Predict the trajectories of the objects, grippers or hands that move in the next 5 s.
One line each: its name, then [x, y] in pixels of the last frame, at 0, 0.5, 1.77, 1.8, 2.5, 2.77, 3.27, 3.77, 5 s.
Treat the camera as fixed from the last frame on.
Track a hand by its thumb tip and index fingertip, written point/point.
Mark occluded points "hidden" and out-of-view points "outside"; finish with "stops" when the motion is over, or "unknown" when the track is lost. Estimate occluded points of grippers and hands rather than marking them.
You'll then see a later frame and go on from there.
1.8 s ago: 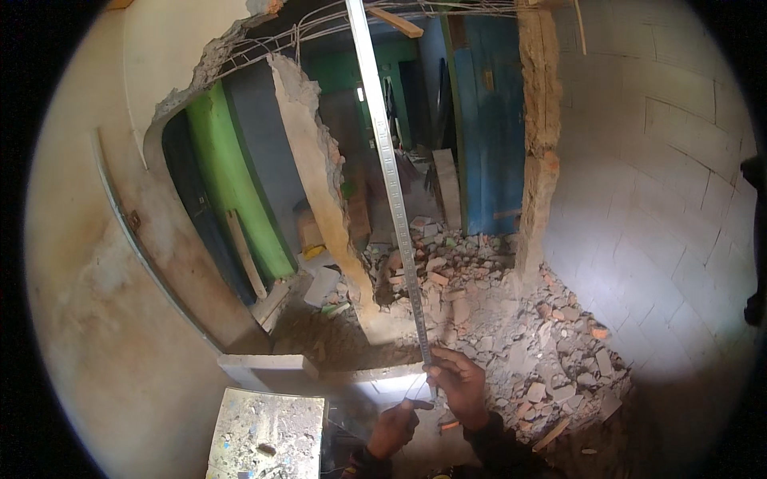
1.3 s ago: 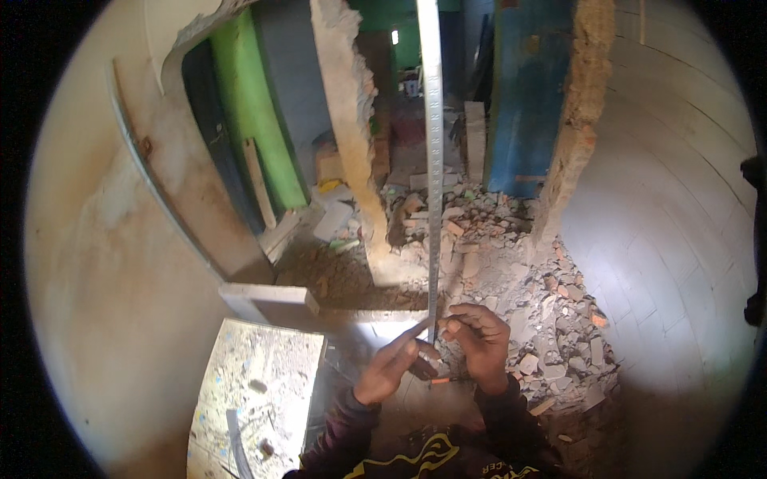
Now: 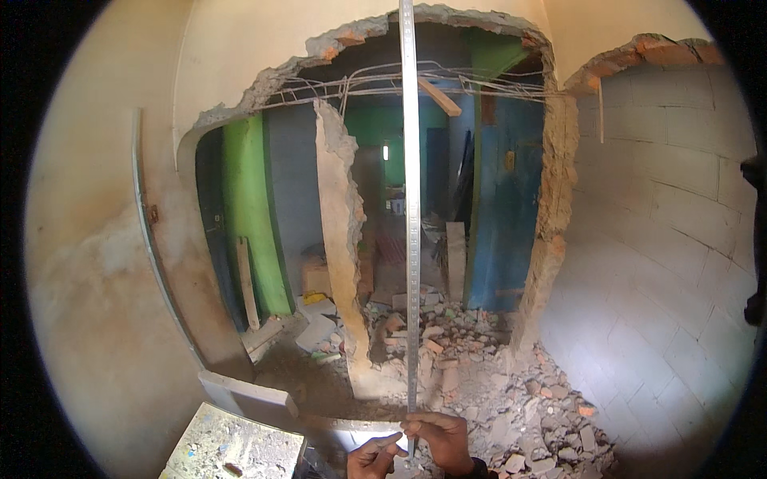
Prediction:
thin tie wire: [403, 431] hidden [446, 429] [453, 426] [505, 364] hidden hidden hidden hidden
left hand: [391, 448]/[399, 438] [324, 388]/[329, 387] [363, 350]/[357, 345] [375, 345]/[371, 342] [485, 305]/[481, 305] [488, 288]/[489, 291] [490, 231]/[489, 233] [456, 136]/[434, 125] [451, 94]/[432, 88]
right hand: [411, 426]/[405, 418] [366, 472]/[356, 466] [482, 470]/[472, 461] [487, 467]/[477, 458] [523, 414]/[513, 408] [518, 346]/[508, 344] [514, 286]/[507, 288] [495, 194]/[492, 200] [470, 91]/[463, 86]

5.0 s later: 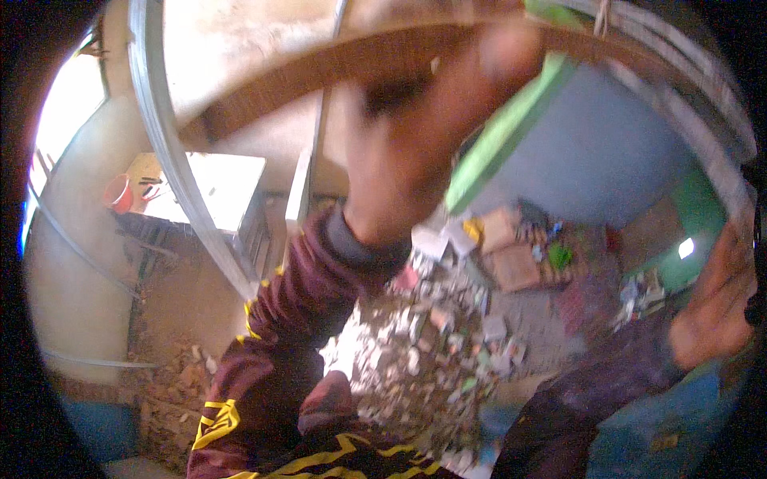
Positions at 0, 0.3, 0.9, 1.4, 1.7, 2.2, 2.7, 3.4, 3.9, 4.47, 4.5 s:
brown wooden slat: [401, 50] outside outside outside outside outside outside outside outside outside outside
left hand: [510, 21]/outside outside unknown

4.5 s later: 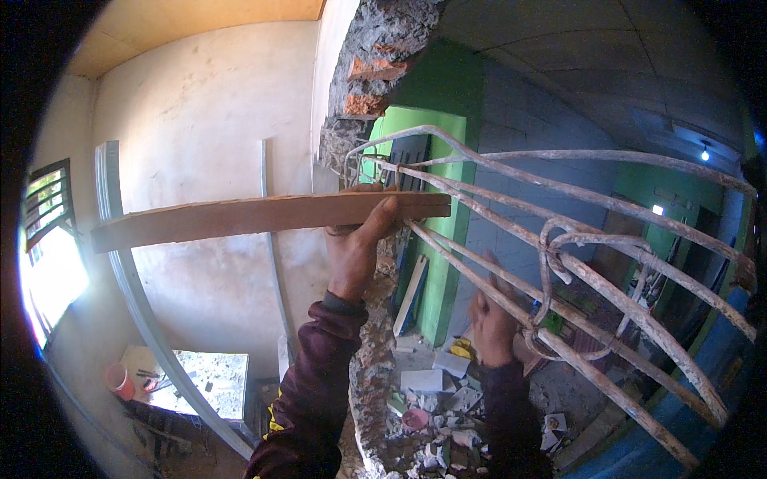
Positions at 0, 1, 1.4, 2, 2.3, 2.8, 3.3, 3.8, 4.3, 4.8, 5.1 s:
brown wooden slat: [282, 213] [291, 198] [273, 190] [252, 188] [268, 181] [252, 181] [265, 183] [278, 194] [273, 197] [269, 209] [265, 217]
thin tie wire: hidden [434, 330] [441, 318] [455, 292] [462, 278] [442, 294] hidden hidden hidden hidden hidden
left hand: [391, 204]/[380, 192] [386, 198]/[385, 183] [385, 198]/[390, 183] [402, 202]/[398, 191] [401, 204]/[399, 195] [405, 202]/[399, 188] [400, 199]/[397, 194] [396, 199]/[399, 195] [400, 204]/[397, 201] stops
right hand: [485, 288]/[481, 270] [435, 335]/[426, 316] [445, 312]/[439, 296] [452, 299]/[452, 286] [466, 284]/[460, 262] [477, 233]/[466, 223] [454, 222]/[447, 228] [450, 230]/[446, 239] [451, 231]/[450, 247] [455, 228]/[452, 245] [455, 222]/[452, 241]

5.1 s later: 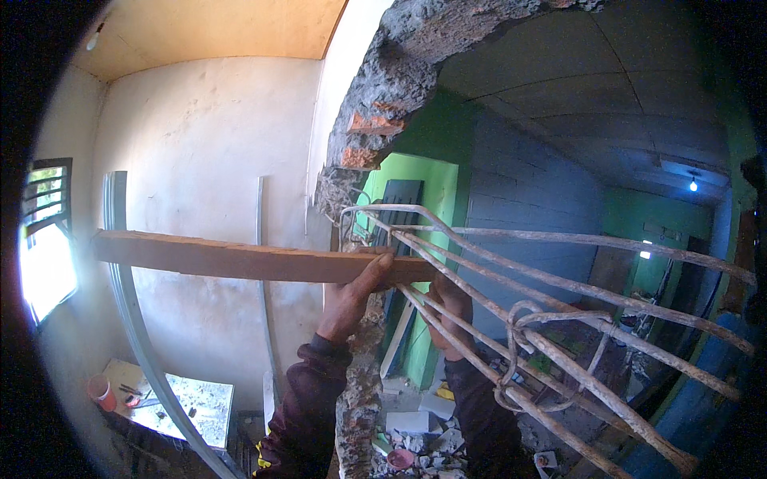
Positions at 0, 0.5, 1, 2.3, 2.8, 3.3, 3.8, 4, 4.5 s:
thin tie wire: hidden hidden [470, 281] [399, 356] [414, 340] [425, 330] [402, 303] [402, 293] [412, 321]
left hand: [386, 264]/[385, 255] [382, 262]/[387, 252] [386, 257]/[392, 248] [380, 258]/[383, 247] [386, 259]/[390, 246] [381, 255]/[389, 240] [382, 254]/[390, 243] [383, 256]/[388, 247] [386, 259]/[389, 250]
right hand: [441, 277]/[438, 294] [450, 280]/[440, 284] [469, 291]/[445, 282] [411, 362]/[394, 350] [424, 353]/[410, 346] [427, 337]/[408, 325] [410, 320]/[400, 297] [407, 316]/[402, 294] [415, 333]/[420, 310]

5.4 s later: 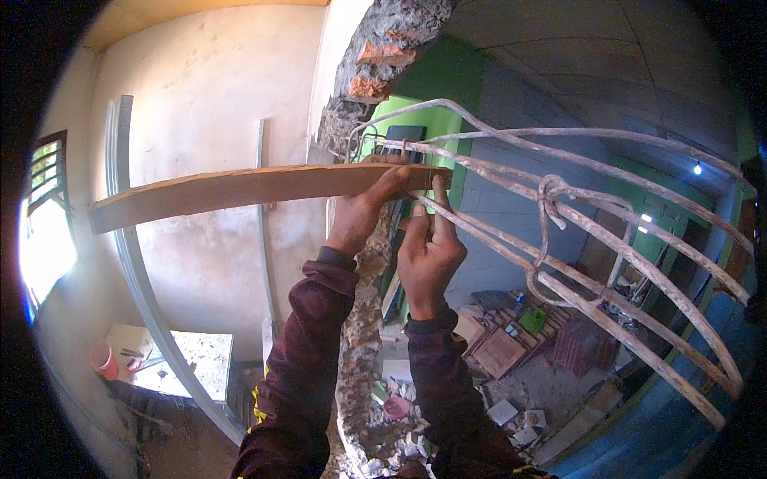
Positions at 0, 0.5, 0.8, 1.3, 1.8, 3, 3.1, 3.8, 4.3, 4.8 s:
brown wooden slat: [276, 184] [271, 186] [272, 190] [269, 186] [269, 189] [291, 199] [291, 204] [292, 201] [281, 194] [281, 196]
thin tie wire: [421, 201] [416, 203] [414, 200] [415, 199] [412, 200] [418, 186] [420, 186] [424, 231] [476, 248] [477, 195]
right hand: [425, 211]/[435, 182] [420, 211]/[426, 181] [416, 210]/[428, 178] [420, 216]/[429, 180] [410, 224]/[422, 188] [420, 224]/[427, 189] [419, 221]/[427, 185] [436, 280]/[436, 252] [515, 269]/[507, 266] [514, 224]/[511, 199]

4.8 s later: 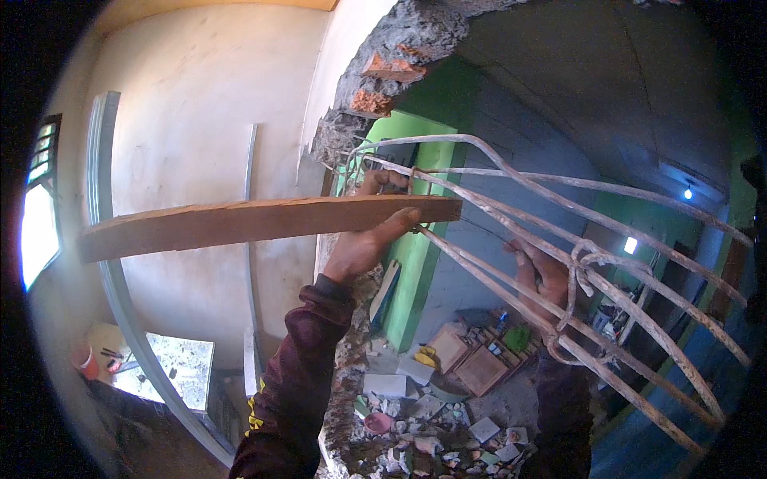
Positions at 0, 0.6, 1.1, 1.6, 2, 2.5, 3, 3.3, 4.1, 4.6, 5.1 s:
brown wooden slat: [276, 219] [268, 217] [266, 216] [264, 217] [274, 215] [276, 201] [276, 194] [279, 196] [271, 202] [276, 199] [275, 195]
thin tie wire: [482, 229] [453, 198] [441, 197] [431, 197] [446, 201] [433, 198] [435, 198] [434, 191] [437, 191] hidden hidden
left hand: [418, 212]/[403, 184] [419, 210]/[413, 187] [422, 215]/[414, 190] [419, 213]/[413, 190] [420, 213]/[410, 187] [400, 204]/[404, 193] [402, 204]/[403, 189] [402, 203]/[403, 194] [406, 205]/[406, 191] [394, 196]/[399, 187] [398, 200]/[409, 189]
right hand: [518, 260]/[517, 235] [483, 218]/[468, 194] [467, 223]/[455, 197] [457, 216]/[443, 191] [480, 219]/[460, 197] [452, 222]/[440, 197] [453, 223]/[442, 197] [458, 218]/[444, 191] [464, 227]/[451, 194] [452, 218]/[447, 183] [471, 221]/[455, 191]

